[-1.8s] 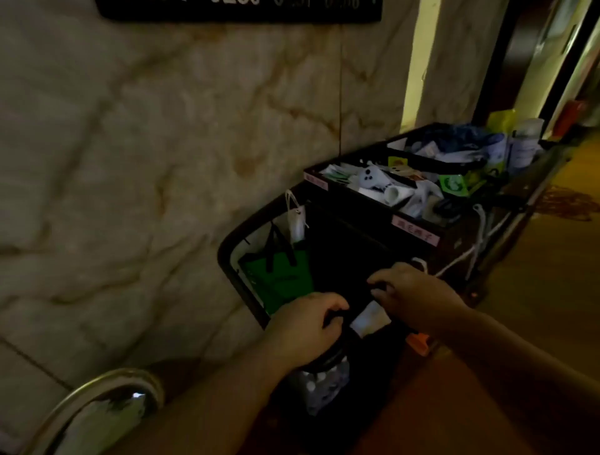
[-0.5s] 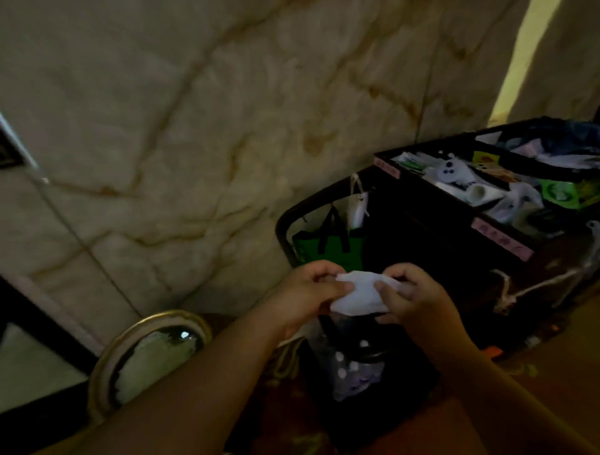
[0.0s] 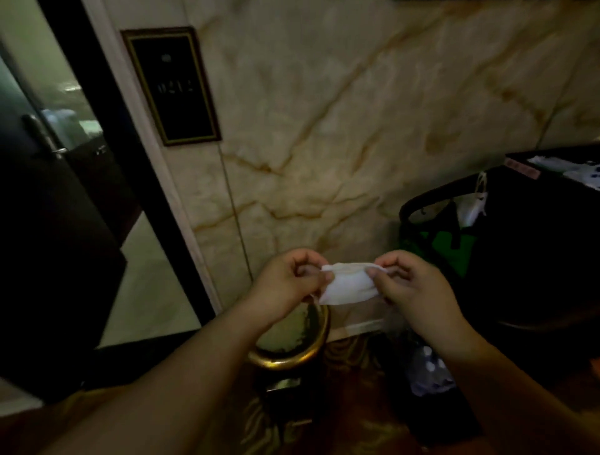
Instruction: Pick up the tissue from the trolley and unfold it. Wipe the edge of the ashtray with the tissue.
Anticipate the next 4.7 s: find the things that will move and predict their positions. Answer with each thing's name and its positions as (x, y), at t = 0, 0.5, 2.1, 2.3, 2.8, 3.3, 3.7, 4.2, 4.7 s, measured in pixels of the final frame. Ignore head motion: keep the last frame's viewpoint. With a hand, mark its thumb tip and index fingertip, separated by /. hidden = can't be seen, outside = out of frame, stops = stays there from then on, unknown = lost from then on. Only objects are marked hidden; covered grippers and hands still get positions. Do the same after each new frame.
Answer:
white tissue: (349, 283) (265, 332) (266, 404) (269, 400) (273, 368) (276, 365) (277, 369) (265, 368) (282, 371)
left hand: (331, 277)/(328, 274) (245, 318)/(245, 317) (257, 404)/(256, 400) (258, 400)/(257, 391) (265, 359)/(264, 354) (265, 365)/(265, 358) (266, 370)/(266, 361) (257, 379)/(258, 358) (257, 382)/(258, 359)
right hand: (368, 272)/(373, 274) (294, 312)/(295, 313) unknown

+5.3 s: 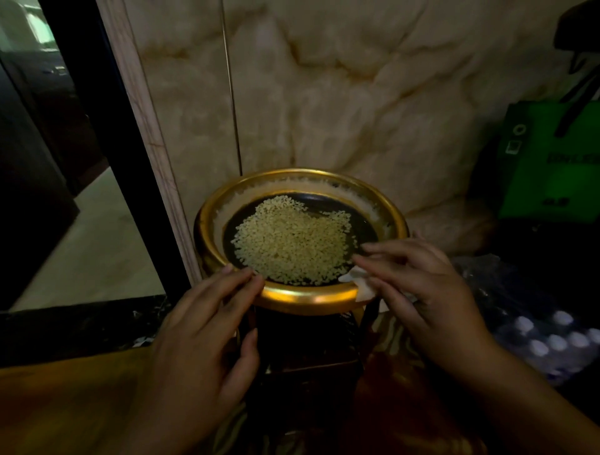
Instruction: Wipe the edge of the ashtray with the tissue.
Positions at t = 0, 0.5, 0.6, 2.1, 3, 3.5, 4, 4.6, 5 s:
white tissue: (361, 282) (359, 285) (357, 286) (392, 258) (290, 298) (285, 300) (392, 266) (385, 258) (309, 296)
left hand: (254, 336)/(259, 277) (256, 342)/(260, 279) (255, 342)/(261, 279) (257, 338)/(261, 275) (252, 347)/(258, 278) (254, 348)/(256, 275) (256, 341)/(257, 272) stops
right hand: (374, 279)/(356, 254) (365, 279)/(352, 262) (361, 280)/(349, 268) (400, 251)/(386, 249) (292, 294)/(289, 282) (285, 292)/(278, 279) (396, 256)/(385, 253) (387, 269)/(375, 258) (311, 296)/(304, 284)

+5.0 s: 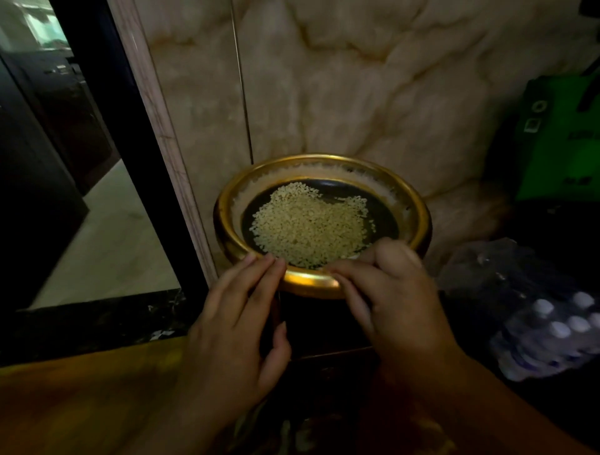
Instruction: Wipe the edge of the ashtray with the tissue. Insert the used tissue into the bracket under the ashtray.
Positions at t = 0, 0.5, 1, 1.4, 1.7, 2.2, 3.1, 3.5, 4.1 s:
white tissue: (336, 279) (366, 317) (400, 361) (370, 357) (355, 371) (347, 379) (333, 325) (335, 317) hidden
left hand: (284, 328)/(281, 256) (285, 330)/(279, 257) (287, 326)/(289, 262) (300, 358)/(308, 296) (350, 389)/(341, 334) (343, 371)/(341, 367) (328, 322)/(322, 320) (326, 311)/(317, 317) (333, 319)/(322, 294)
right hand: (338, 278)/(330, 266) (293, 269)/(286, 261) (397, 333)/(388, 336) (377, 338)/(368, 339) (359, 351)/(351, 349) (350, 369)/(352, 351) (341, 315)/(345, 317) (342, 309)/(342, 311) (339, 313)/(343, 296)

